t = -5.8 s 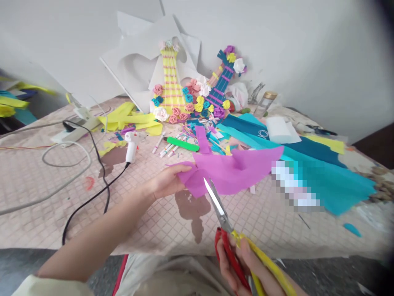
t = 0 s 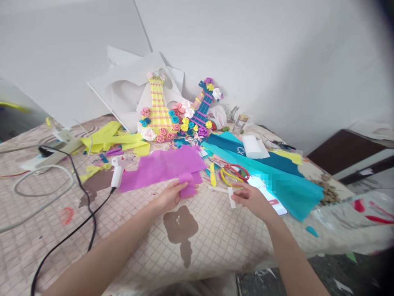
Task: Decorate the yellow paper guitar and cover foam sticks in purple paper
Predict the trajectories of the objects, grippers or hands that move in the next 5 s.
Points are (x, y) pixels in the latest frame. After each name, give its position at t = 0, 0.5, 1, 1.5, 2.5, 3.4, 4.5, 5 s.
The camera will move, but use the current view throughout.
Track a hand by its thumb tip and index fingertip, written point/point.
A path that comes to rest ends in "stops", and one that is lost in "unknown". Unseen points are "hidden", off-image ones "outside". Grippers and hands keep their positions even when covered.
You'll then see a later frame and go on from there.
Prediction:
small purple paper piece: (187, 186) (189, 190) (188, 188) (189, 190) (190, 193) (191, 196) (191, 199) (193, 199)
white foam stick: (231, 197) (188, 187) (190, 186) (189, 188) (188, 191) (189, 194) (190, 198) (193, 197)
left hand: (190, 183)/(193, 182) (191, 192)/(197, 185) (190, 183)/(196, 182) (193, 190)/(198, 187) (193, 193)/(199, 192) (194, 196)/(198, 190) (189, 181)/(186, 183) (158, 140)/(153, 145)
right hand: (231, 196)/(230, 187) (188, 184)/(189, 184) (190, 182)/(190, 183) (191, 185)/(191, 179) (204, 179)/(205, 181) (199, 181)/(208, 184) (190, 194)/(197, 186) (199, 179)/(200, 173)

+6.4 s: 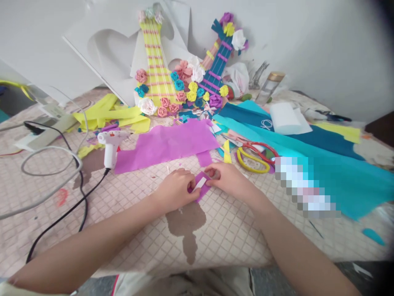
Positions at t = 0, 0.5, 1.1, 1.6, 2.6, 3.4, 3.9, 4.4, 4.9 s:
left hand: (198, 189)/(192, 192) (198, 188)/(192, 191) (199, 186)/(193, 188) (200, 186)/(198, 186) (199, 186)/(203, 185) stops
right hand: (208, 182)/(204, 175) (207, 183)/(203, 175) (209, 180)/(204, 172) (208, 174)/(205, 174) (207, 172)/(205, 175) (213, 177)/(204, 175) (214, 177)/(206, 184) (213, 178)/(207, 184) (212, 178)/(210, 182)

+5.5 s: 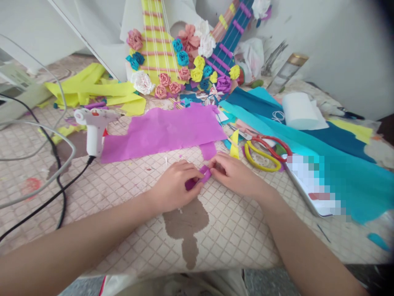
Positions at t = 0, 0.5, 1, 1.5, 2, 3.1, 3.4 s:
right hand: (213, 169)/(212, 172) (210, 170)/(210, 173) (210, 169)/(211, 173) (211, 169)/(213, 174) (208, 174)/(204, 173) stops

